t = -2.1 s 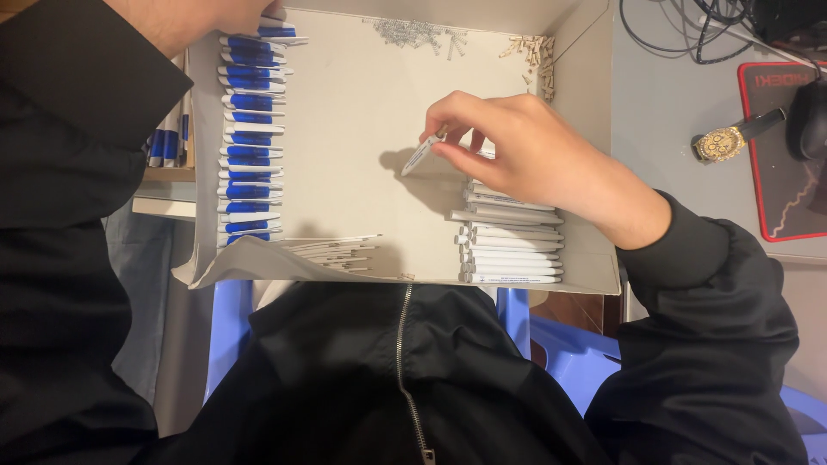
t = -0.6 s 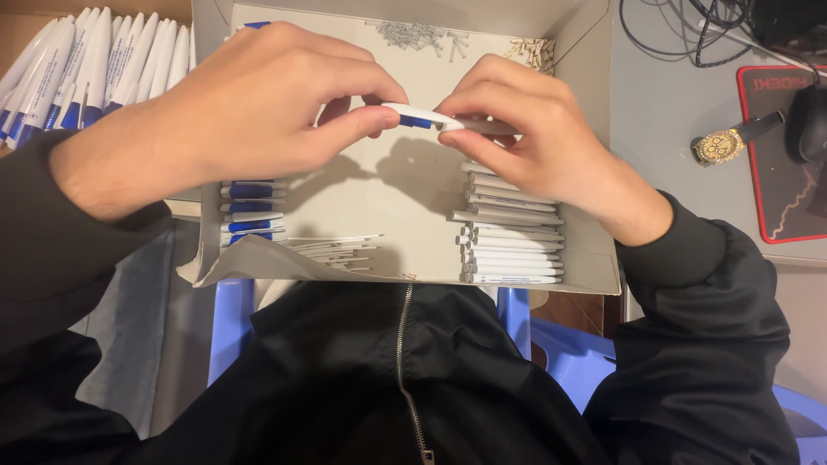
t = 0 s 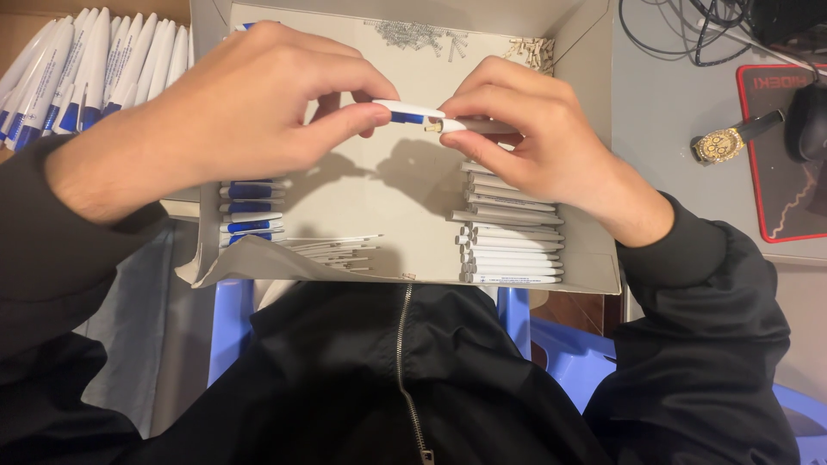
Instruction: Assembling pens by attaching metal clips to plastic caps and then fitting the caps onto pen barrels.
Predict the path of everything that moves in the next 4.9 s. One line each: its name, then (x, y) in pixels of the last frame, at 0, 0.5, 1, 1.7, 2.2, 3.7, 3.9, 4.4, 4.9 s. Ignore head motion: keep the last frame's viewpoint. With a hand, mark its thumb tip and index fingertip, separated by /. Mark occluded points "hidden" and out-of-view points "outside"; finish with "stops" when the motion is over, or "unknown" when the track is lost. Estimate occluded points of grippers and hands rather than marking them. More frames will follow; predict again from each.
white printed pen barrel: (488, 127) (483, 129) (475, 140) (467, 142) (448, 169) (452, 171) (452, 169) (455, 156) (454, 161)
blue pen cap with white clip: (406, 115) (413, 126) (408, 139) (387, 141) (363, 168) (371, 174) (373, 172) (376, 151) (365, 160)
left hand: (384, 115)/(384, 116) (393, 134)/(392, 133) (408, 150)/(398, 153) (419, 145)/(391, 172) (381, 178)/(378, 171) (394, 184)/(393, 173) (394, 182)/(396, 172) (360, 154)/(390, 137) (356, 171)/(371, 151)
right hand: (443, 135)/(440, 118) (436, 138)/(427, 113) (436, 150)/(422, 106) (432, 161)/(452, 123) (505, 181)/(490, 161) (497, 171)/(492, 195) (496, 169)/(491, 193) (505, 160)/(494, 184) (509, 164)/(494, 162)

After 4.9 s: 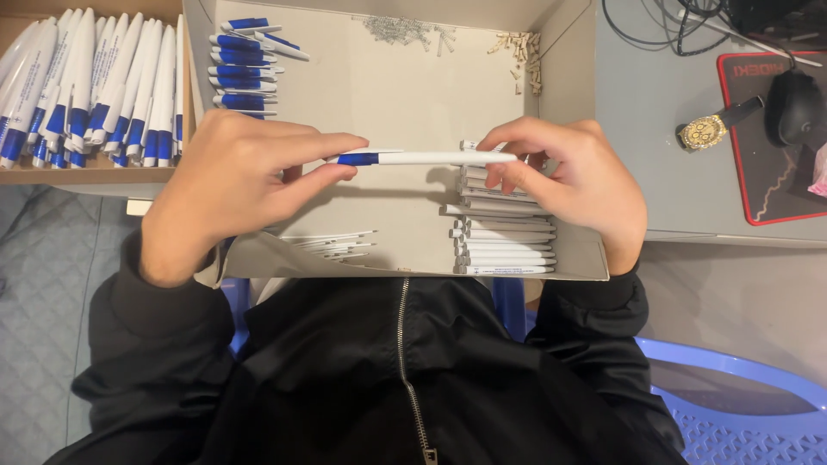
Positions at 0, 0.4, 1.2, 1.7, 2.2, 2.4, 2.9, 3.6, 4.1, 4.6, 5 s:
right hand: (500, 160)/(485, 157) (501, 150)/(497, 165) (502, 152)/(500, 171) (499, 153)/(499, 153) (501, 152)/(494, 159) (500, 152)/(496, 154) (501, 153)/(493, 164) (499, 158)/(490, 167) (497, 158)/(493, 173) (497, 159)/(493, 165) (499, 160)/(490, 165)

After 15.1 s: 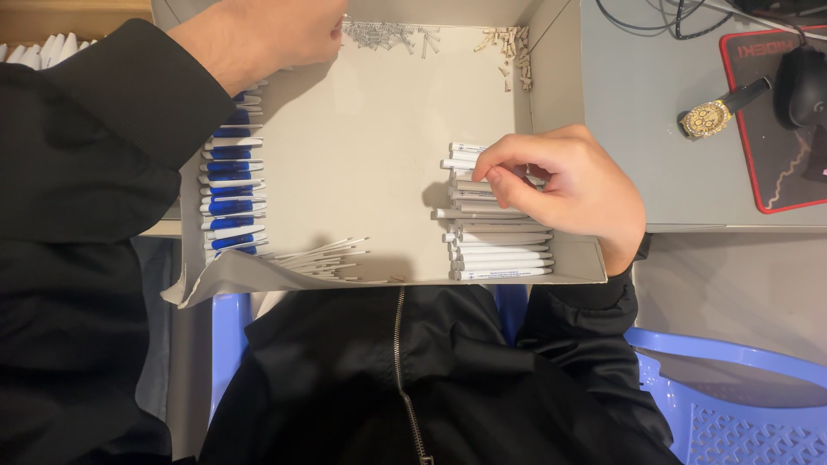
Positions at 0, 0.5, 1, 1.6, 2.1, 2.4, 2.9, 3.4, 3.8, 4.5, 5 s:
thin white ink refill: hidden hidden (353, 25) (429, 195) (433, 179) (435, 174) (439, 166) (443, 168) (451, 173) (438, 118) (455, 128)
small metal spring: hidden hidden hidden hidden (451, 182) hidden hidden hidden (467, 172) hidden hidden
right hand: (499, 171)/(482, 181) (498, 170)/(480, 179) (495, 165)/(480, 174) (483, 177)/(481, 179) (489, 172)/(487, 178) (510, 166)/(510, 178) (501, 166)/(498, 176) (488, 170)/(488, 179) (481, 173)/(483, 183) (499, 165)/(494, 169) (495, 165)/(492, 173)

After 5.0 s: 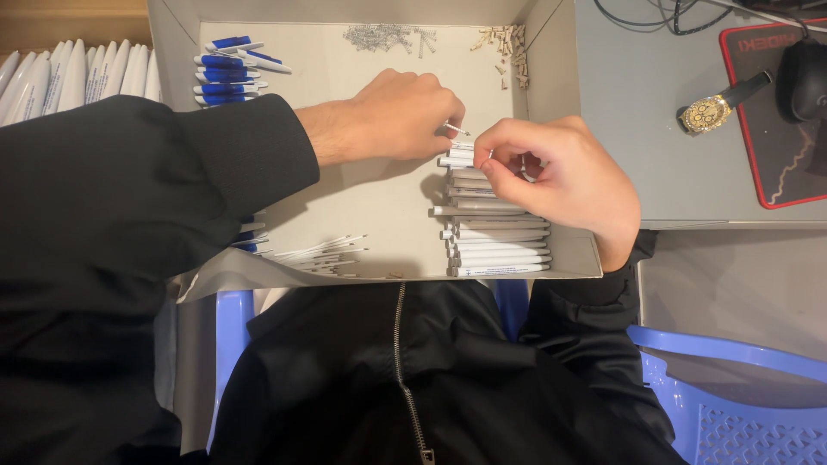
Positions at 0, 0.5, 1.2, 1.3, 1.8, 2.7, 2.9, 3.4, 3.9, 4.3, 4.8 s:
thin white ink refill: (452, 127) (452, 126) (450, 117) (452, 111) (449, 85) (405, 133) (406, 136) (409, 144) (386, 130) (392, 133) (398, 135)
small metal spring: hidden hidden hidden hidden hidden hidden hidden (422, 149) (395, 131) (399, 135) hidden
white printed pen barrel: (465, 145) (463, 142) (469, 133) (470, 125) (475, 106) (437, 133) (435, 111) (430, 156) stops
left hand: (444, 137)/(444, 135) (440, 132)/(444, 130) (443, 120)/(448, 118) (447, 116)/(450, 112) (447, 98)/(447, 82) (386, 105)/(384, 110) (391, 92)/(392, 85) (397, 147)/(391, 120) (381, 151)/(365, 115) (384, 156)/(366, 121) (391, 161)/(378, 121)
right hand: (489, 162)/(486, 170) (496, 161)/(490, 169) (495, 161)/(489, 167) (494, 161)/(488, 166) (496, 161)/(490, 167) (490, 160)/(485, 167) (493, 148)/(479, 136) (467, 170)/(452, 154) (473, 168)/(466, 170) stops

